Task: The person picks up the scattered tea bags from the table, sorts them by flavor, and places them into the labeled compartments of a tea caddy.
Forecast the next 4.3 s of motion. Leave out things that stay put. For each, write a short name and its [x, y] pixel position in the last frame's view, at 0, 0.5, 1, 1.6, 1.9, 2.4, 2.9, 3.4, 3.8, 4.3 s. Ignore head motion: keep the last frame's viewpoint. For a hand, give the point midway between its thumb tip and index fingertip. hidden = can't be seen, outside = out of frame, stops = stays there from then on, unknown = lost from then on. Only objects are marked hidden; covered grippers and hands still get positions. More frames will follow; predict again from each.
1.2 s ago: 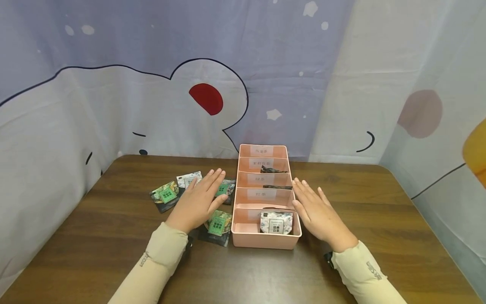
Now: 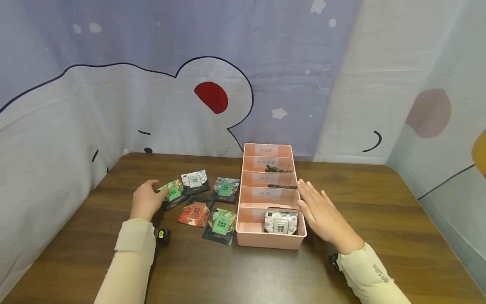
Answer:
green and yellow tea bag: [173, 193] [172, 193] [170, 191] [168, 186] [169, 185] [176, 182] [192, 179] [209, 169] [221, 156] [240, 142]
left hand: [161, 185] [164, 192] [160, 187] [153, 180] [155, 180] [162, 177] [176, 173] [194, 162] [206, 150] [226, 138]

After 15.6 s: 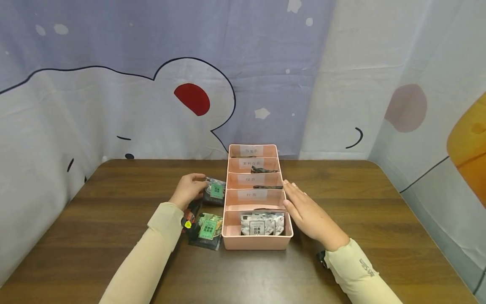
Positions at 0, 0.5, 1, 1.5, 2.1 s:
dark grey tea bag with green label: [216, 191] [215, 191] [213, 187] [209, 178] [209, 165]
left hand: [205, 179] [205, 182] [203, 178] [197, 171] [196, 158]

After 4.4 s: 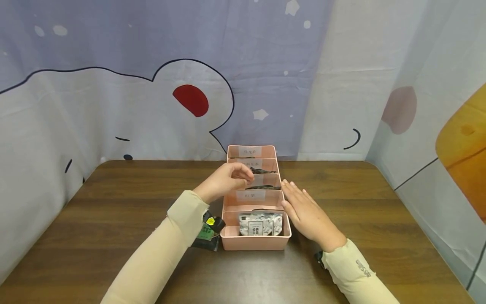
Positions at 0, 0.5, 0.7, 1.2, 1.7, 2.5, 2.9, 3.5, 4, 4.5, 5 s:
red and black tea bag: hidden [181, 219] [181, 219] [181, 219] [181, 219] [175, 217] [175, 206] [196, 176] [198, 168] [206, 164] [215, 161]
left hand: [247, 181] [223, 177] [210, 181] [194, 185] [193, 203] [188, 204] [180, 184] [178, 173] [188, 176] [195, 174] [203, 169]

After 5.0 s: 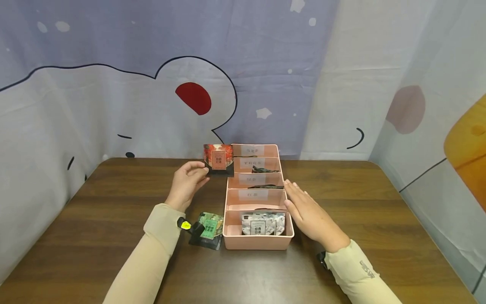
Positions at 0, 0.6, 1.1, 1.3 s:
red and black tea bag: [219, 160] [226, 156] [232, 163] [238, 169]
left hand: [205, 167] [212, 159] [218, 167] [222, 171]

